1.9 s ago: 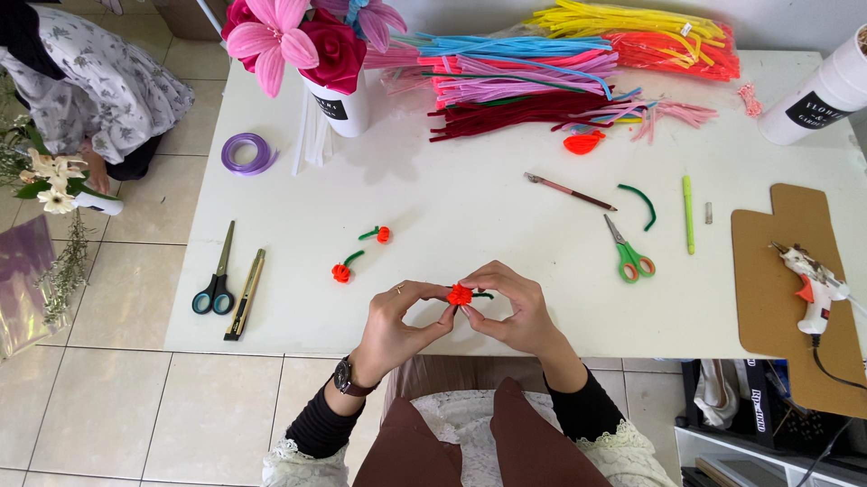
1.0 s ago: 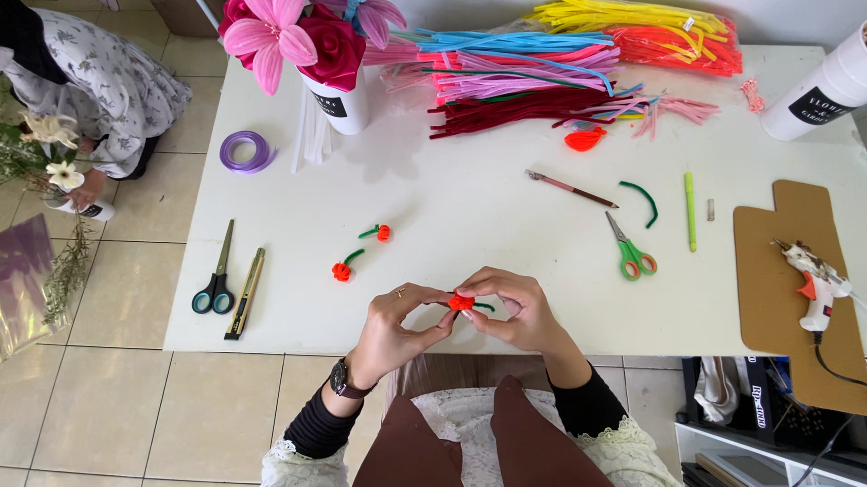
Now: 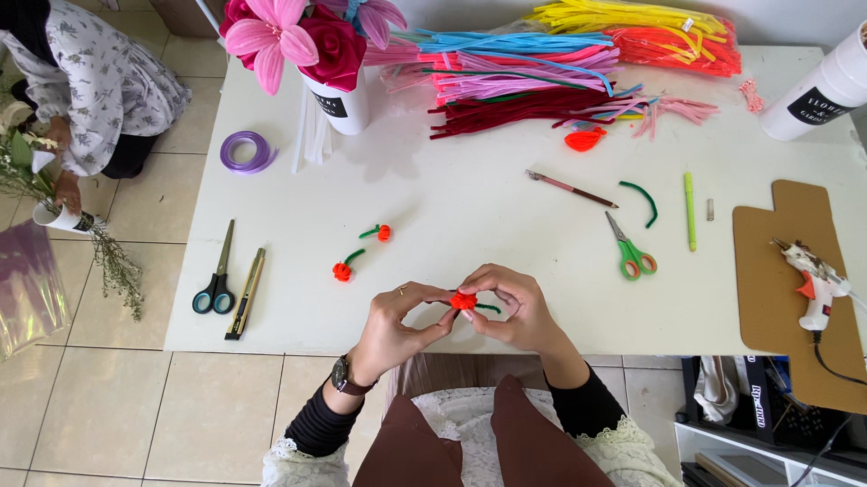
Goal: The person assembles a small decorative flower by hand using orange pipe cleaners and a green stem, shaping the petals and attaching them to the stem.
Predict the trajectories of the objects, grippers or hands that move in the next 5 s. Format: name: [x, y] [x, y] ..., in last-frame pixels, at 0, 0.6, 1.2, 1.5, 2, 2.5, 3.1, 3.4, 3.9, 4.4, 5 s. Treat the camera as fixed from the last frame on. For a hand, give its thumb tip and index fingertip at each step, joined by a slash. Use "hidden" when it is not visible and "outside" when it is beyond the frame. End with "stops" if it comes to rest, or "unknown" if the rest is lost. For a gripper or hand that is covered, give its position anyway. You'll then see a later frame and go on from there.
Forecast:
orange pipe cleaner flower with green stem: [463, 300] [465, 301] [469, 313] [466, 313] [464, 315] [467, 313] [474, 321] stops
left hand: [452, 315]/[453, 299] [452, 313]/[454, 299] [465, 321]/[468, 302] [466, 322]/[465, 304] [461, 323]/[465, 305] [456, 327]/[458, 305] [451, 326]/[455, 309] [464, 334]/[468, 318] stops
right hand: [463, 317]/[463, 295] [467, 313]/[463, 290] [475, 314]/[476, 289] [472, 318]/[473, 289] [470, 320]/[471, 290] [471, 320]/[471, 284] [483, 315]/[479, 293] stops

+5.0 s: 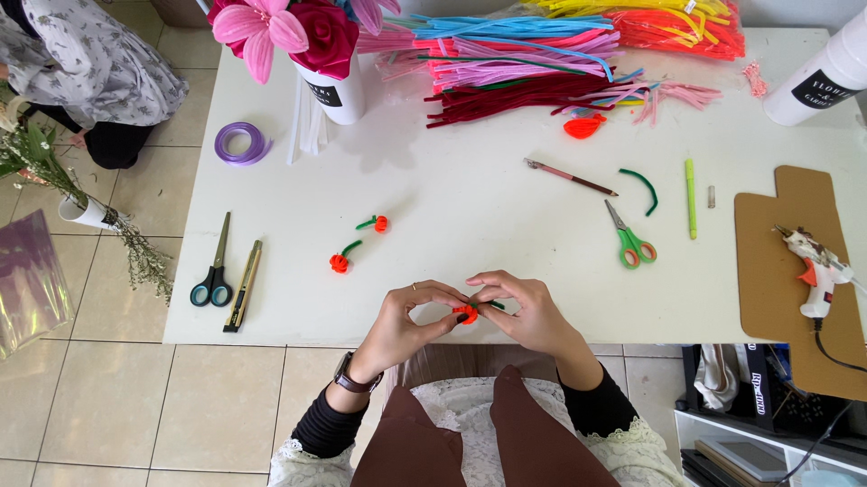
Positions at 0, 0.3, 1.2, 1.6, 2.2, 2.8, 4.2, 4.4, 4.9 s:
orange pipe cleaner flower with green stem: [466, 314] [463, 312] [470, 300] [472, 303] [474, 296] [466, 298] [494, 336] [498, 345] [496, 346]
left hand: [462, 319]/[465, 308] [462, 320]/[466, 303] [476, 315]/[466, 287] [468, 313]/[469, 297] [475, 308]/[473, 281] [468, 325]/[462, 275] [476, 347]/[489, 326] [486, 351]/[501, 332] [487, 357]/[500, 333]
right hand: [477, 308]/[470, 283] [474, 312]/[465, 284] [471, 307]/[482, 293] [470, 307]/[483, 294] [474, 303]/[487, 292] [466, 310]/[474, 284] [499, 335]/[453, 279] [504, 335]/[448, 281] [503, 342]/[447, 286]

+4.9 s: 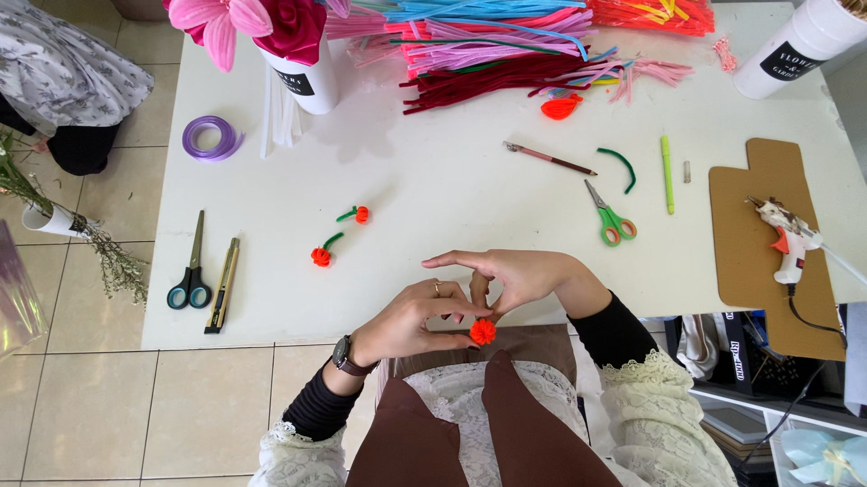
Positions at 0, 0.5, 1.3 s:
left hand: [473, 342]/[485, 318] [476, 339]/[488, 320] [478, 345]/[480, 290]
right hand: [489, 327]/[430, 274] [484, 323]/[425, 268] [475, 327]/[423, 257]

